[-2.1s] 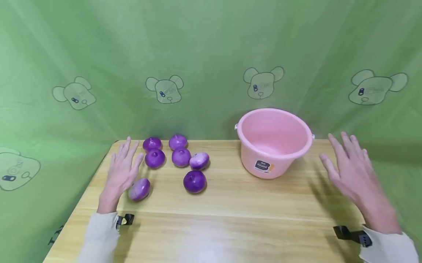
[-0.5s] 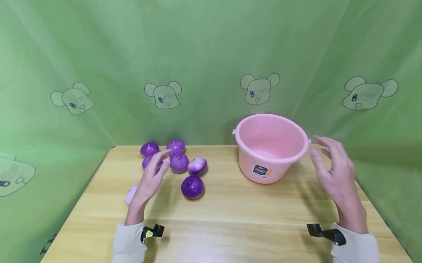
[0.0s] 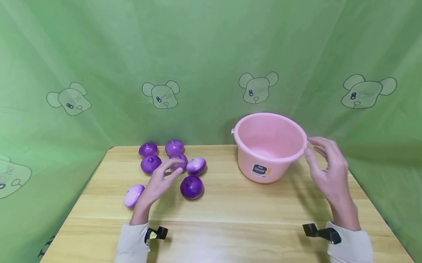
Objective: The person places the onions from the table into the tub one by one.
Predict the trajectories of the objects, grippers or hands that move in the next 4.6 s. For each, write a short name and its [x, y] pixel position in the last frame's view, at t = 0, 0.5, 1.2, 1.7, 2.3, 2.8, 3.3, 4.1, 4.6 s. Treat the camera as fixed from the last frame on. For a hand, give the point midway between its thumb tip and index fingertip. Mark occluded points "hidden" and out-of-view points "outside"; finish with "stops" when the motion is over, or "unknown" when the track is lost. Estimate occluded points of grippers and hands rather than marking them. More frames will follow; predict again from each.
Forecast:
left hand: [193, 165] [202, 175] [205, 183] [207, 185] [209, 186] [208, 187] [208, 186] [207, 181] [206, 179]
right hand: [316, 146] [307, 151] [302, 155] stops

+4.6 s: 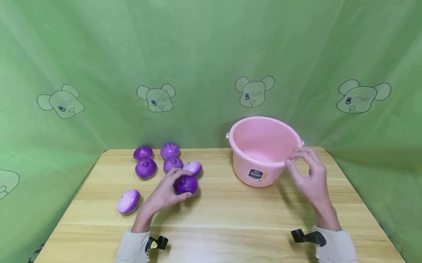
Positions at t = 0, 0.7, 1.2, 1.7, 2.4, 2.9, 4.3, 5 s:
dark purple onion: [186, 185] [186, 172] [188, 161] [190, 159] [189, 152] [193, 150] [210, 147] [215, 142]
left hand: [202, 184] [202, 172] [203, 160] [204, 159] [201, 152] [204, 150] [220, 146] [224, 142]

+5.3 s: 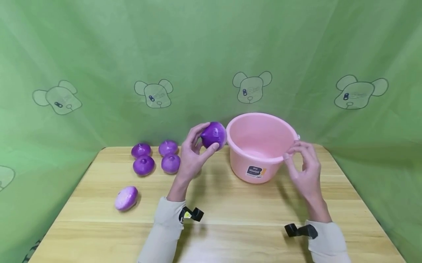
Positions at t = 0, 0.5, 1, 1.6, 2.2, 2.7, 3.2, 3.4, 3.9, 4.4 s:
dark purple onion: [214, 136] [221, 130] [229, 127] [235, 130] [248, 136] [249, 136] [266, 150] stops
left hand: [224, 135] [230, 130] [238, 127] [243, 130] [256, 138] [257, 139] [255, 139] [256, 141] [251, 142] [239, 144]

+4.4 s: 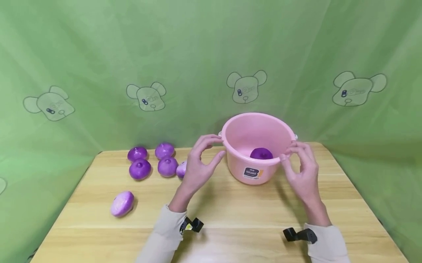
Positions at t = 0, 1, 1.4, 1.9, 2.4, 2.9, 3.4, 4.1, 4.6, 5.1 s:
left hand: [234, 146] [198, 151] [185, 150] [179, 152] [176, 154] [177, 157] [179, 162] [180, 165] stops

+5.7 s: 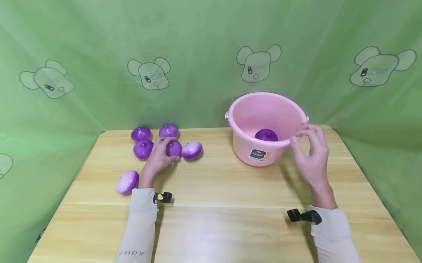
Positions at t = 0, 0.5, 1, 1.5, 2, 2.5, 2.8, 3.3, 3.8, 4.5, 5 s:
light purple onion: [173, 149] [172, 149] [168, 147] [168, 145] [168, 142] [168, 140] [169, 139] [169, 138] [171, 136] [172, 132] [175, 132]
left hand: [188, 147] [186, 147] [184, 144] [183, 143] [184, 140] [185, 139] [186, 139] [186, 137] [188, 135] [189, 131] [190, 131]

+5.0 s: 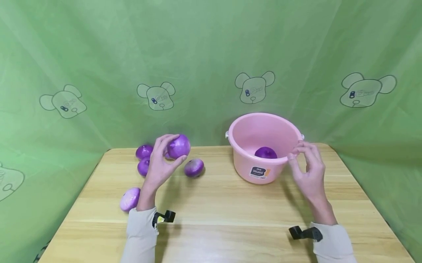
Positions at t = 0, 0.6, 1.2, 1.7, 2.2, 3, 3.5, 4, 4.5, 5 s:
light purple onion: [179, 147] [184, 146] [193, 146] [200, 146] [207, 145] [222, 139] [231, 136] [240, 135] [249, 133] [254, 136]
left hand: [193, 146] [199, 146] [206, 145] [213, 146] [221, 145] [236, 139] [245, 137] [254, 136] [263, 135] [267, 137]

